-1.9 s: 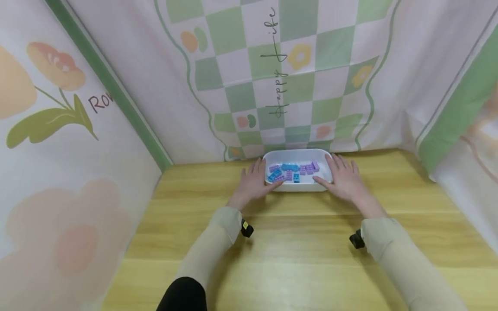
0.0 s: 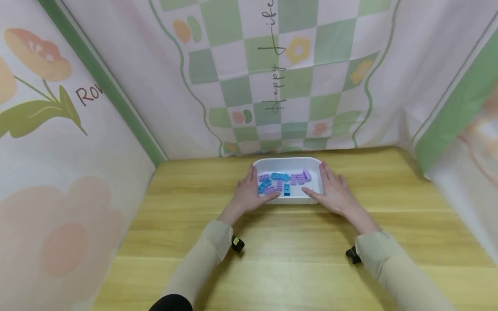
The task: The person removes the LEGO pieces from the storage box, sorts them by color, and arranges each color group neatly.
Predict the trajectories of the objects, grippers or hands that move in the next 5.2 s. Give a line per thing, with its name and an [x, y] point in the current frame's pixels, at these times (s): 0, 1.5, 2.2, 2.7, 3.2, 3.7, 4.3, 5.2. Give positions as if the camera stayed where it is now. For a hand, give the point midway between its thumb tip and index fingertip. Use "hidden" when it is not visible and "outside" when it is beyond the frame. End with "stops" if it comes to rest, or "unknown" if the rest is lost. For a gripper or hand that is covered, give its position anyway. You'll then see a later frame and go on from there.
white plastic storage box: [288, 181] [276, 201] [273, 204] [269, 201] [265, 198] stops
long blue LEGO piece: [280, 176] [280, 176] [280, 176] [280, 176] [280, 176] [280, 176] [239, 195] [239, 192]
left hand: [276, 178] [264, 198] [261, 203] [257, 199] [256, 196] [250, 195] stops
right hand: [323, 175] [314, 195] [310, 198] [305, 193] [299, 191] [289, 190] [260, 193] [261, 190]

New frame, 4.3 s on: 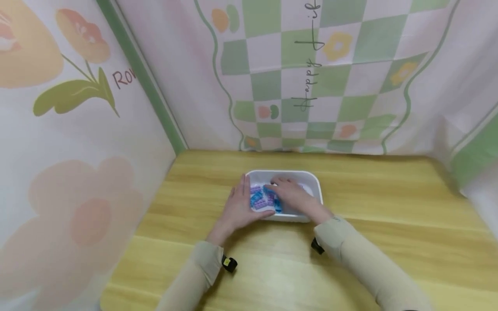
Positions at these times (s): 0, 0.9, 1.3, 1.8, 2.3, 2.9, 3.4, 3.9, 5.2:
white plastic storage box: [283, 196] [283, 196] [283, 197] [282, 195] [281, 195] [273, 194] stops
long blue LEGO piece: [269, 191] [269, 188] [273, 186] [288, 182] [317, 176] [355, 183] [360, 195] stops
left hand: [270, 192] [271, 193] [271, 192] [271, 193] [268, 193] [260, 191] stops
right hand: [280, 191] [282, 189] [285, 186] [296, 181] [326, 176] [364, 184] [369, 196] [369, 197] [289, 180]

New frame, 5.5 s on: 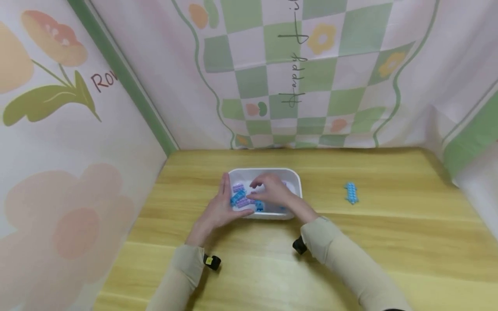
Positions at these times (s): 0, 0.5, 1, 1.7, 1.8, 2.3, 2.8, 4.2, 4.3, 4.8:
long blue LEGO piece: [238, 197] [234, 198] [236, 199] [247, 189] [248, 189] [262, 180] [290, 171] [370, 194] stops
right hand: [260, 192] [248, 201] [248, 203] [255, 190] [258, 190] [272, 178] [299, 169] [379, 189] [378, 191] [377, 195]

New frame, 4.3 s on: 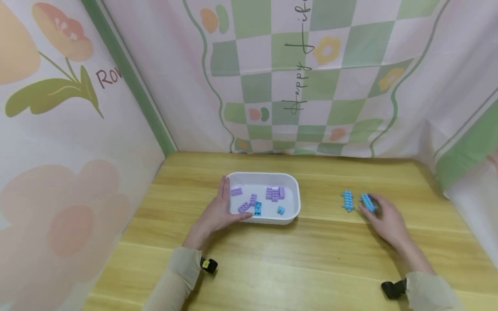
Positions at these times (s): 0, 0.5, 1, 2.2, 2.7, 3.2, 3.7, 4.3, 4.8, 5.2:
small blue LEGO brick: [258, 205] [258, 205] [258, 205] [257, 208] [254, 207] [255, 204] [258, 200] [263, 194] [265, 190] [283, 182]
right hand: [374, 199] [373, 202] [379, 197] [267, 211] [263, 211] [264, 205] [267, 201] [269, 196] [269, 192] [288, 183]

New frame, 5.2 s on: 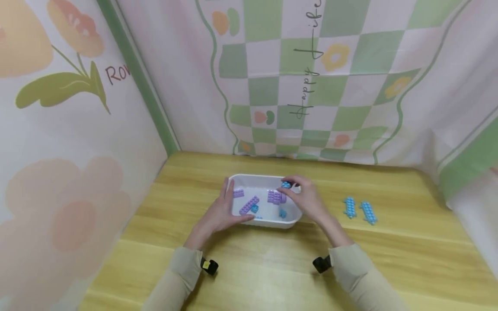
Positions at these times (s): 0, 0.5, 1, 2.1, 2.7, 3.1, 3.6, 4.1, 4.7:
small blue LEGO brick: [286, 185] [360, 190] [390, 213] hidden [392, 220] stops
small blue LEGO brick: [254, 208] [254, 208] [254, 208] [254, 208] [254, 208] [255, 206] [256, 204] [257, 198] [257, 199]
right hand: [291, 186] [362, 188] [393, 211] [409, 208] [297, 201] [261, 209] [260, 205] [262, 200] [264, 199]

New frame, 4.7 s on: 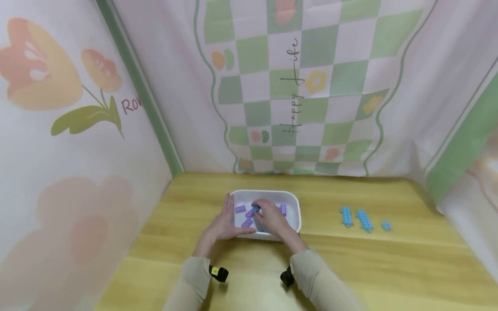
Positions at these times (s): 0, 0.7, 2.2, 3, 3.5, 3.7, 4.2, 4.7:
small blue LEGO brick: [256, 209] [257, 209] [400, 226] [392, 225] stops
right hand: [264, 209] [263, 211] [407, 225] [391, 206] [309, 211] [292, 218] stops

